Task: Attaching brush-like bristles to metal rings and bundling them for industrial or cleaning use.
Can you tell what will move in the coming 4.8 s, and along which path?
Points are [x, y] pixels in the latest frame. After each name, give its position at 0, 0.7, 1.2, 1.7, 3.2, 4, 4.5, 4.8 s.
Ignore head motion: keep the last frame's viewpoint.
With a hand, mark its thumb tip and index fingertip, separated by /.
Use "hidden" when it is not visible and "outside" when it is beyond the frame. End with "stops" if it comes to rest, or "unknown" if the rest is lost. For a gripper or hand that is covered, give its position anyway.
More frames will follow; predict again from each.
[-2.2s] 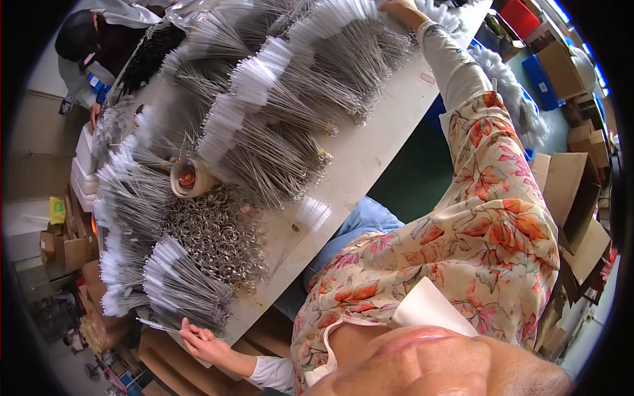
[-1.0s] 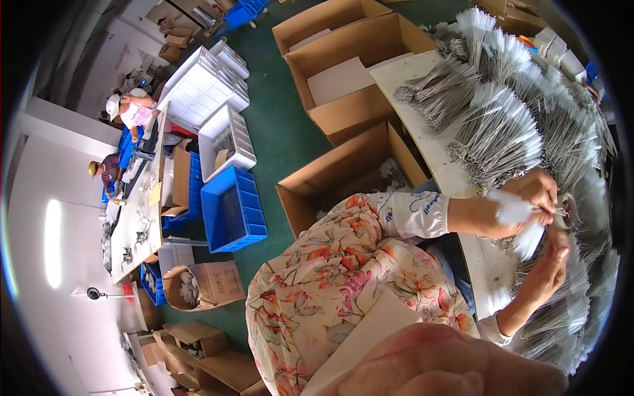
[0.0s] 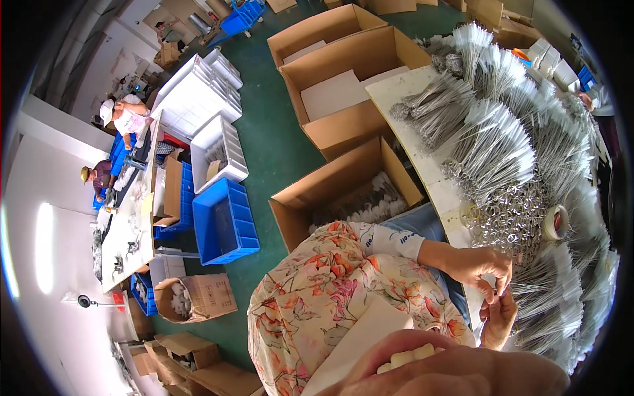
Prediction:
bunch of small white wire brushes: [491, 301] [491, 301] [491, 301] [490, 290] [499, 286] [500, 274] stops
bunch of large white wire brushes: hidden hidden hidden hidden [491, 293] [496, 282] [495, 281] [491, 283]
metal ring: hidden [489, 254] [473, 257] hidden [493, 254] [501, 260] [500, 249] [501, 252]
left hand: [487, 305]/[496, 294] [480, 273]/[486, 256] [474, 265]/[475, 251] [465, 251]/[462, 246] [488, 254]/[503, 245] [496, 257]/[511, 251] [495, 246]/[509, 238] [495, 249]/[509, 243]
right hand: [495, 293]/[489, 297] [498, 340]/[496, 343] [490, 359]/[488, 363] [492, 347]/[490, 349] [497, 271]/[490, 268] [501, 266]/[501, 261] [506, 262]/[502, 256] [505, 257]/[498, 254]

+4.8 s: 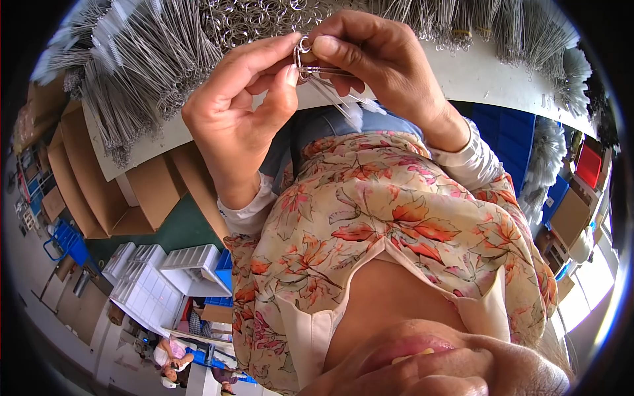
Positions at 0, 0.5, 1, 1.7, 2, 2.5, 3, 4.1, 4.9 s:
bunch of small white wire brushes: [335, 99] [337, 99] [340, 101] [353, 114] [315, 106] [292, 157] [206, 236] hidden hidden
bunch of large white wire brushes: [359, 91] [353, 92] [360, 94] [356, 109] [315, 102] [300, 134] [217, 183] hidden hidden
metal ring: [300, 57] [293, 53] [301, 57] [320, 61] [307, 46] [264, 102] [174, 164] hidden hidden
left hand: [291, 68]/[286, 36] [286, 61]/[272, 31] [290, 61]/[288, 31] [306, 55]/[315, 33] [278, 33]/[293, 23] [240, 108]/[252, 89] [156, 173]/[166, 162] [97, 185]/[94, 181] outside
right hand: [314, 49]/[306, 57] [317, 60]/[310, 61] [320, 49]/[310, 41] [341, 62]/[327, 52] [327, 46]/[317, 43] [289, 109]/[277, 100] [236, 133]/[229, 121] [289, 78]/[285, 75] unknown

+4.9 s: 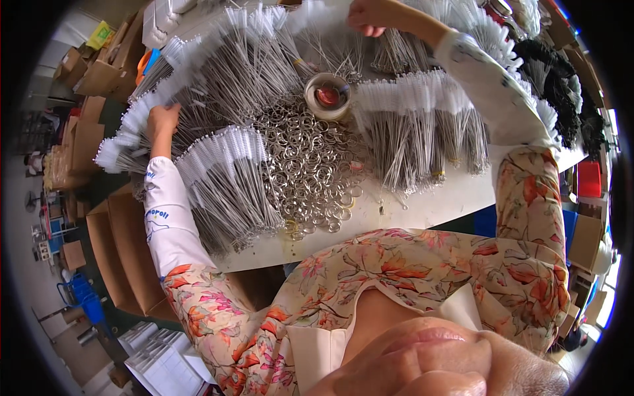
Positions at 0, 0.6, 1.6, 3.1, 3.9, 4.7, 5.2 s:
bunch of small white wire brushes: hidden hidden hidden hidden [390, 213] [395, 243] [423, 214]
left hand: [178, 106]/[178, 113] [189, 107]/[187, 111] [160, 79]/[161, 83] [229, 40]/[254, 40] [400, 208]/[405, 195] [377, 252]/[379, 246] [337, 201]/[337, 197]
right hand: [350, 26]/[355, 31] [330, 12]/[341, 17] [397, 21]/[400, 22] [494, 2]/[483, 7] [414, 165]/[399, 165] [386, 246]/[389, 247] [388, 211]/[385, 207]

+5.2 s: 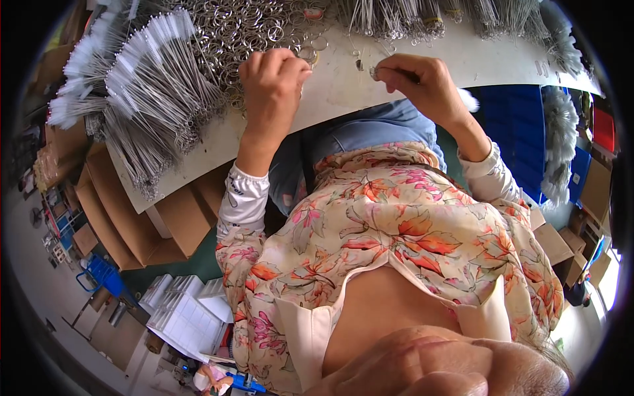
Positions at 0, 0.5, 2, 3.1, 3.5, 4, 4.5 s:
bunch of small white wire brushes: [436, 89] [399, 75] [369, 70] stops
metal ring: hidden [307, 85] hidden [286, 107] stops
left hand: [308, 75]/[307, 68] [283, 74]/[296, 60] [199, 49]/[188, 59] [135, 130]/[132, 135] [124, 142]/[125, 144] [122, 159]/[125, 158] [126, 150]/[128, 150]
right hand: [383, 76]/[378, 73] [323, 108]/[317, 100] outside outside outside unknown

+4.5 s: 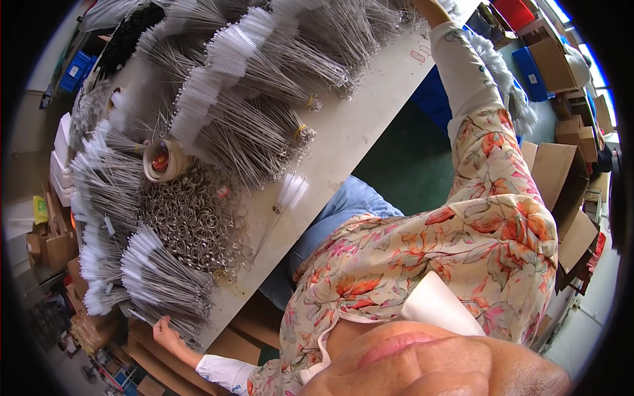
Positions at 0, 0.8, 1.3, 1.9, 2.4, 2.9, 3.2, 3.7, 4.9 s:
bunch of small white wire brushes: [283, 206] [283, 206] [283, 206] [283, 206] [283, 206] [281, 230] [273, 252] [262, 290] [258, 316]
metal ring: [248, 263] [248, 263] hidden hidden [246, 258] [238, 278] [239, 287] [230, 284] [238, 317]
bunch of large white wire brushes: [147, 321] [131, 250] [254, 264] [349, 162] [374, 120] [282, 233] [277, 262] [265, 282] [263, 310]
left hand: [162, 317]/[164, 317] [169, 265]/[171, 244] [249, 220]/[243, 217] [305, 221]/[294, 211] [246, 257]/[237, 260] [230, 275]/[226, 268] [235, 281]/[231, 276] [234, 280]/[215, 278] [228, 316]/[228, 305]
right hand: outside [215, 146]/[194, 152] [253, 180]/[240, 194] [317, 198]/[320, 197] [336, 151]/[336, 148] [259, 266]/[255, 262] [261, 279]/[261, 272] [231, 273]/[232, 271] [248, 306]/[246, 303]

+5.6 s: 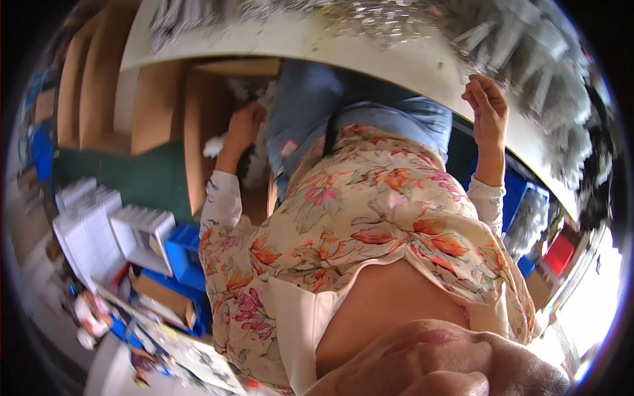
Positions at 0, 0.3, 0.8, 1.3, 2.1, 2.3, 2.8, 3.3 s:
thick bundle of wire brushes: hidden hidden [521, 76] [540, 95] [562, 122] [571, 118] [487, 12] [495, 21]
yellow rubber band: hidden hidden hidden hidden [560, 132] [567, 131] [476, 49] [474, 64]
loose pile of wire brushes: [495, 40] [495, 40] [495, 40] [495, 40] [489, 22] [521, 34] hidden hidden
left hand: [261, 111]/[260, 111] [263, 96]/[260, 93] [267, 109]/[269, 102] [491, 84]/[493, 79] [490, 46]/[496, 43] [534, 76]/[540, 58] outside/[520, 10] [504, 3]/[514, 25]
right hand: [473, 84]/[468, 76] [523, 100]/[523, 93] [517, 77]/[523, 87] [544, 87]/[538, 89] [574, 125]/[565, 115] [583, 123]/[571, 108] [506, 69]/[516, 58] [476, 86]/[488, 88]

